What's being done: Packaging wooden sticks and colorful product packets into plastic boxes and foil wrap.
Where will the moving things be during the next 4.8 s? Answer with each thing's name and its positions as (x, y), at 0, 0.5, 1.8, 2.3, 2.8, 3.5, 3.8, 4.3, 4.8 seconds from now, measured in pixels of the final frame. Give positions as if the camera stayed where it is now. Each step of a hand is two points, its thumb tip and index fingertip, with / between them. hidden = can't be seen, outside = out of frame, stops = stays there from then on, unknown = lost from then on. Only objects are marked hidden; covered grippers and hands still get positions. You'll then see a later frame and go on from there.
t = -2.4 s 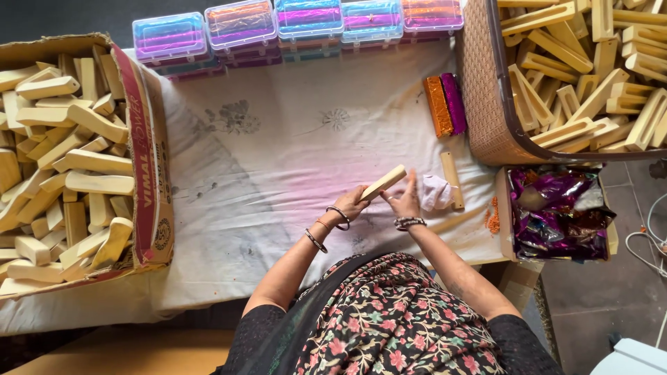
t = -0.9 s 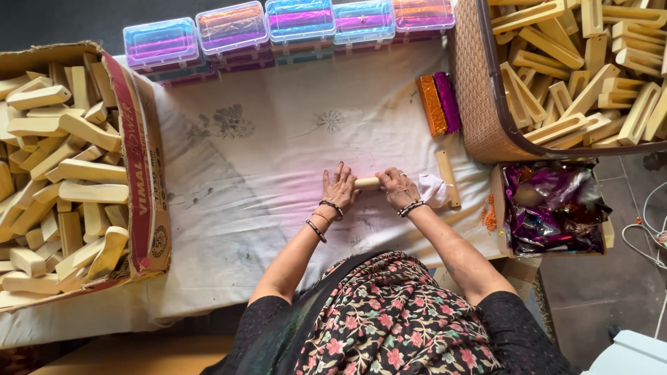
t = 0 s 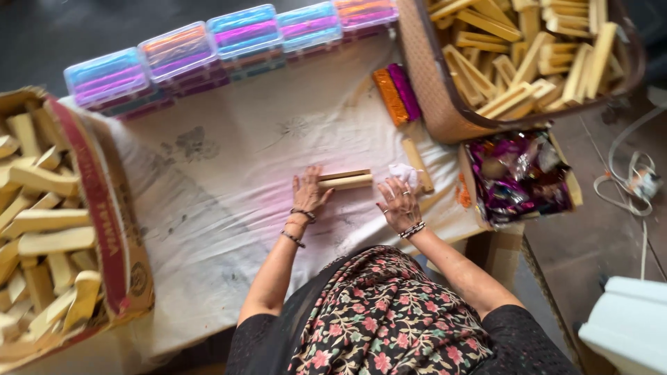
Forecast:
orange and silver foil sheet: hidden hidden hidden hidden hidden hidden (547, 185) (569, 190) (588, 201)
left hand: (331, 190)/(322, 167) (332, 198)/(310, 168) (508, 200)/(510, 197) (501, 184)/(507, 167) (494, 181)/(514, 170) (494, 189)/(507, 166) (490, 185)/(509, 165) (488, 180)/(495, 173) (501, 178)/(511, 168)
right hand: (377, 205)/(378, 183) (387, 213)/(386, 195) (535, 178)/(536, 167) (538, 177)/(541, 171) (548, 180)/(542, 173) (558, 189)/(553, 184) (569, 189)/(565, 187) (609, 195)/(601, 189) (644, 206)/(645, 204)

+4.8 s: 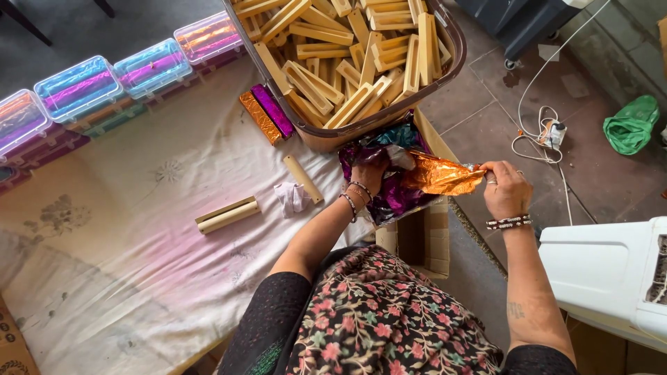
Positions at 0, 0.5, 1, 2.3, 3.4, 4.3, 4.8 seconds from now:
slotted wooden stick: (227, 215) (227, 215) (227, 215) (227, 215) (259, 206) (266, 210) (266, 210)
orange and silver foil sheet: (442, 175) (448, 173) (511, 217) (276, 211) (198, 237) (208, 238) (229, 232)
left hand: (383, 169)/(389, 157) (378, 174)/(386, 163) (374, 176)/(380, 162) (266, 218)/(268, 210) (175, 245)/(172, 237) (225, 253)/(223, 234) (239, 258)/(228, 237)
right hand: (486, 168)/(485, 167) (496, 162)/(493, 159) (544, 169)/(538, 168) (304, 194)/(304, 185) (281, 213)/(275, 195) (224, 246)/(217, 237) (248, 253)/(235, 236)

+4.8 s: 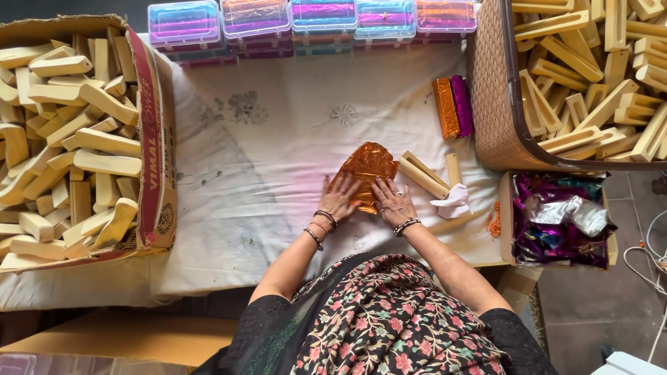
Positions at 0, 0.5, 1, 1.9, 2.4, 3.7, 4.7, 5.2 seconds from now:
orange and silver foil sheet: (367, 175) (360, 174) (367, 177) (370, 177) (368, 177) (357, 184) (365, 199) (364, 187)
left hand: (362, 203)/(361, 179) (394, 203)/(400, 182) (370, 162)/(371, 141) (386, 173)/(392, 154) (376, 213)/(375, 179) (345, 182)/(360, 179) (338, 181)/(339, 173) (368, 212)/(368, 189)
right hand: (376, 203)/(373, 182) (377, 215)/(375, 192) (373, 211)/(377, 182) (374, 214)/(377, 186) (374, 215)/(376, 185) (386, 188)/(385, 187) (387, 172)/(388, 170) (371, 208)/(369, 189)

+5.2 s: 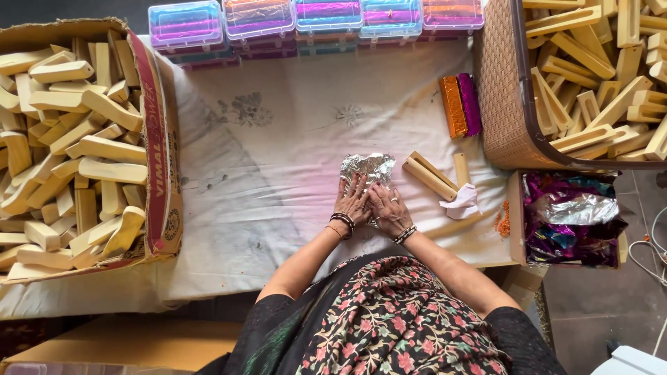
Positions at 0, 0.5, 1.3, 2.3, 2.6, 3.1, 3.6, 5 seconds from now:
left hand: (371, 208)/(371, 186) (347, 170)/(343, 149) (349, 163)/(349, 141) (369, 202)/(374, 181) (370, 205)/(375, 183) (366, 204)/(372, 183) (366, 204)/(371, 183) (368, 197)/(370, 175)
right hand: (373, 204)/(371, 186) (373, 214)/(376, 189) (375, 215)/(376, 190) (426, 189)/(431, 169) (427, 193)/(434, 175) (428, 186)/(435, 171) (426, 187)/(435, 173) (418, 179)/(435, 167)

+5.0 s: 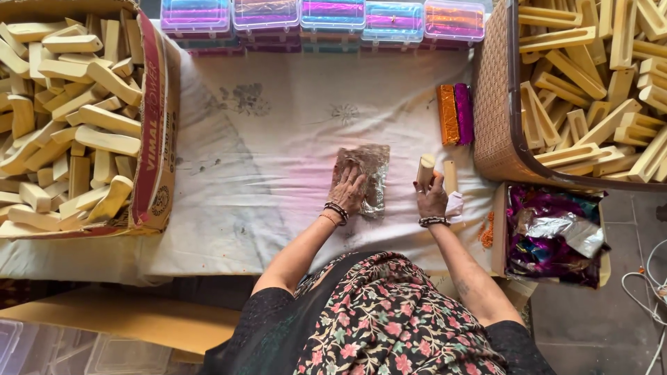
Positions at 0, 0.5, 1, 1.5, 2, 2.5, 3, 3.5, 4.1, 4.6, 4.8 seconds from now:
slotted wooden stick: (424, 174) (386, 170) (377, 160) (366, 183) (369, 187) (372, 187) (370, 186) hidden hidden hidden hidden
orange and silver foil sheet: (362, 179) (361, 173) (366, 180) (370, 174) (370, 171) (370, 165) stops
left hand: (364, 195)/(368, 173) (366, 195)/(373, 184) (372, 212)/(366, 177) (344, 178)/(343, 157) (371, 214)/(371, 181) (361, 192)/(367, 180) (361, 183)/(359, 180) (364, 185)/(364, 184) (363, 187)/(366, 180) (357, 186)/(365, 173) (359, 181)/(363, 171)
right hand: (414, 181)/(432, 170) (378, 182)/(387, 169) (371, 175)/(380, 161) (376, 194)/(373, 180) (378, 196)/(372, 180) (380, 191)/(375, 179) (383, 189)/(383, 180) (382, 188)/(383, 180) (406, 175)/(399, 171) (384, 189)/(379, 176) (383, 183)/(378, 172)

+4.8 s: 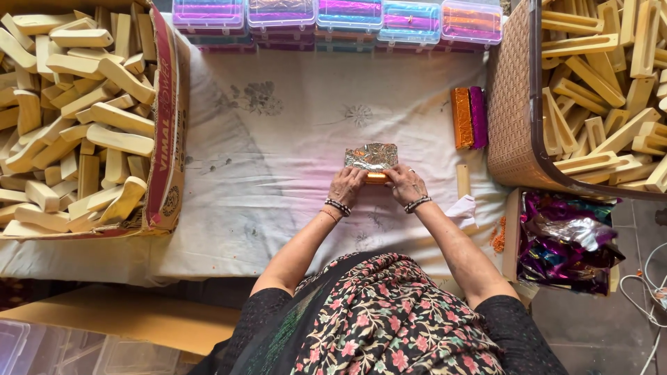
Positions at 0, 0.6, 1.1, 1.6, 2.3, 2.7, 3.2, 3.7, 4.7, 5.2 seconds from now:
orange and silver foil sheet: (371, 164) (374, 162) (374, 161) (377, 173) (378, 173) (377, 176) (375, 186) (377, 182) (371, 175) (370, 179)
right hand: (387, 183)/(383, 173) (386, 172)/(385, 167) (385, 178)/(387, 162) (385, 187)/(389, 176) (397, 175)/(390, 168) (390, 187)/(390, 172) (388, 193)/(388, 181) (396, 195)/(391, 177) (390, 187)/(384, 181) (383, 200)/(384, 183)

